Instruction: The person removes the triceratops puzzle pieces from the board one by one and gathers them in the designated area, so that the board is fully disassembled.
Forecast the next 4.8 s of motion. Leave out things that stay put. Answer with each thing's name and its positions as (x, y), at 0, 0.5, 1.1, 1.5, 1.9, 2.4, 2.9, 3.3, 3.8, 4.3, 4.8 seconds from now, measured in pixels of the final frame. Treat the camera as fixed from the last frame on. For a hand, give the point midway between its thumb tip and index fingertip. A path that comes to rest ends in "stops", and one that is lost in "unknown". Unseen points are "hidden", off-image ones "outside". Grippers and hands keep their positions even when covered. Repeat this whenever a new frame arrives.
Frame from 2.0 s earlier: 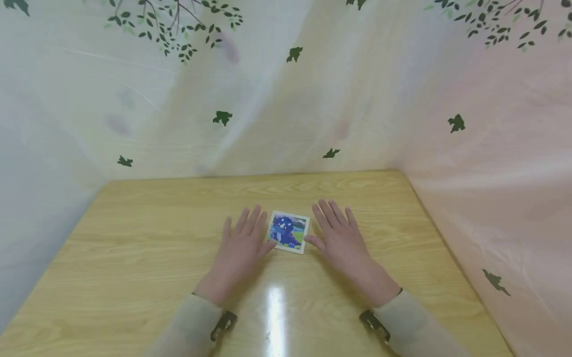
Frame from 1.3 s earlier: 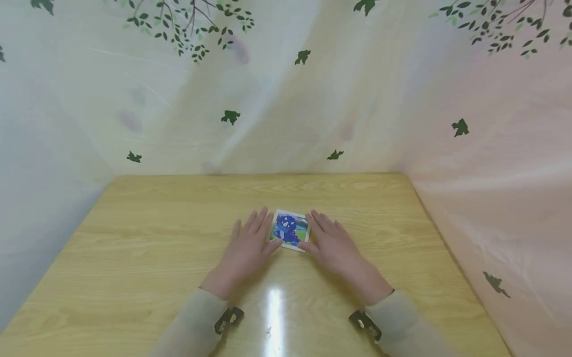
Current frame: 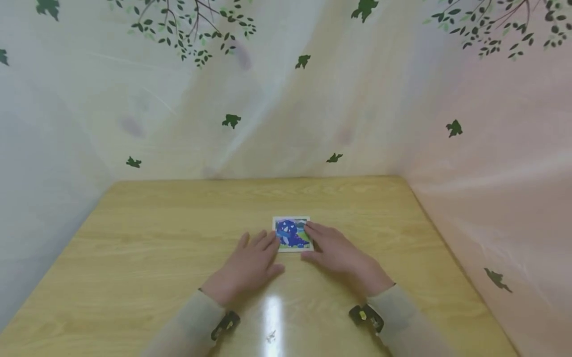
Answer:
dark blue corner puzzle piece: (282, 225) (280, 225) (280, 225) (280, 225) (280, 225) (280, 225) (280, 225) (280, 225) (281, 224) (282, 223) (299, 216)
right hand: (303, 238) (297, 223) (285, 221) (284, 224) (284, 225) (285, 223) (284, 224) (284, 223) (285, 223) (284, 220) (302, 212)

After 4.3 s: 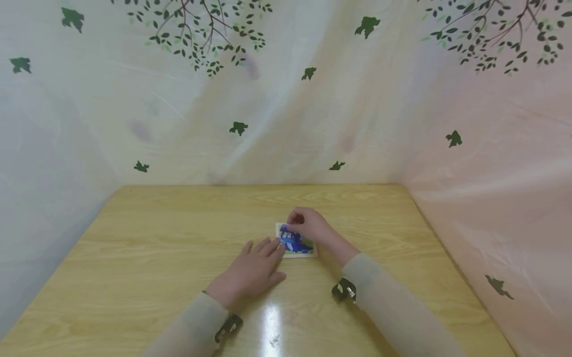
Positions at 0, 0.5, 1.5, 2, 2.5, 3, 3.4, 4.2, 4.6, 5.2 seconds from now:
dark blue corner puzzle piece: (286, 228) (303, 222) (328, 224) stops
right hand: (288, 225) (305, 218) (330, 219) (329, 221) (326, 215) (299, 220) (288, 226) (290, 232) (290, 232) (291, 225)

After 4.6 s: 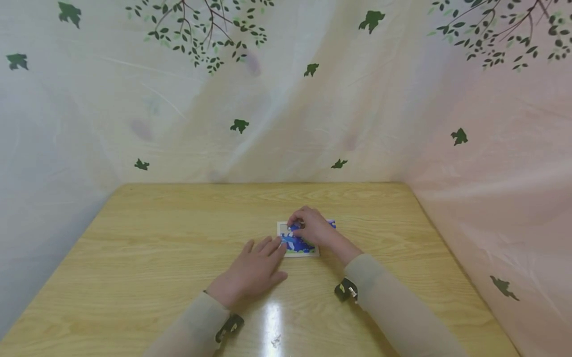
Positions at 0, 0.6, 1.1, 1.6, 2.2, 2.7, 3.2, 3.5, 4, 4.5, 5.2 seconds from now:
blue and white edge puzzle piece: (294, 228) (295, 226) (309, 215) (333, 217) (340, 222) (340, 222) (339, 223) (342, 223) (344, 223) stops
right hand: (291, 230) (292, 223) (311, 211) (337, 212) (343, 217) (341, 218) (341, 219) (344, 219) (345, 219) (347, 211) (317, 218)

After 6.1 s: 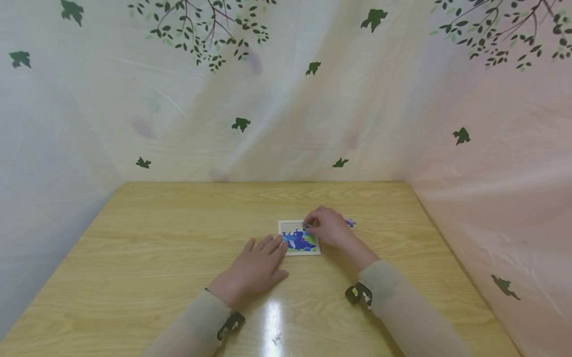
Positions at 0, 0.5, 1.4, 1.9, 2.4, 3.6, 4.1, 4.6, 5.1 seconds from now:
teal corner puzzle piece: (307, 227) (307, 226) (307, 224) (327, 215) (346, 212) (359, 220) (361, 222) stops
right hand: (305, 228) (305, 230) (303, 221) (328, 212) (346, 211) (360, 216) (361, 218) stops

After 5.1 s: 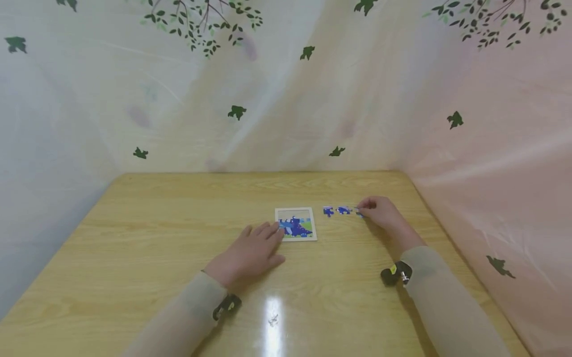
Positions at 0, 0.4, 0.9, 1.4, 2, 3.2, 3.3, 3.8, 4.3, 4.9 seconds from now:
right hand: (359, 209) (359, 207) (359, 204) (344, 194) (302, 203) (286, 220) stops

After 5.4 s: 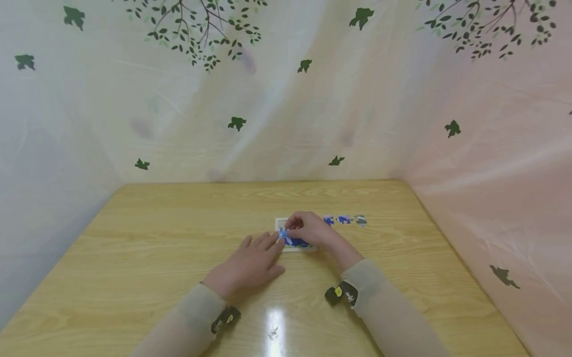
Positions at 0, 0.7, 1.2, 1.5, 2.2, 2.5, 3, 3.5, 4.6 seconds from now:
light blue edge puzzle piece: (283, 233) (284, 233) (284, 233) (284, 234) (285, 228) (299, 221) (325, 221) (330, 232) (330, 235)
right hand: (287, 230) (287, 230) (287, 229) (288, 230) (288, 223) (302, 217) (329, 216) (334, 229) (333, 232)

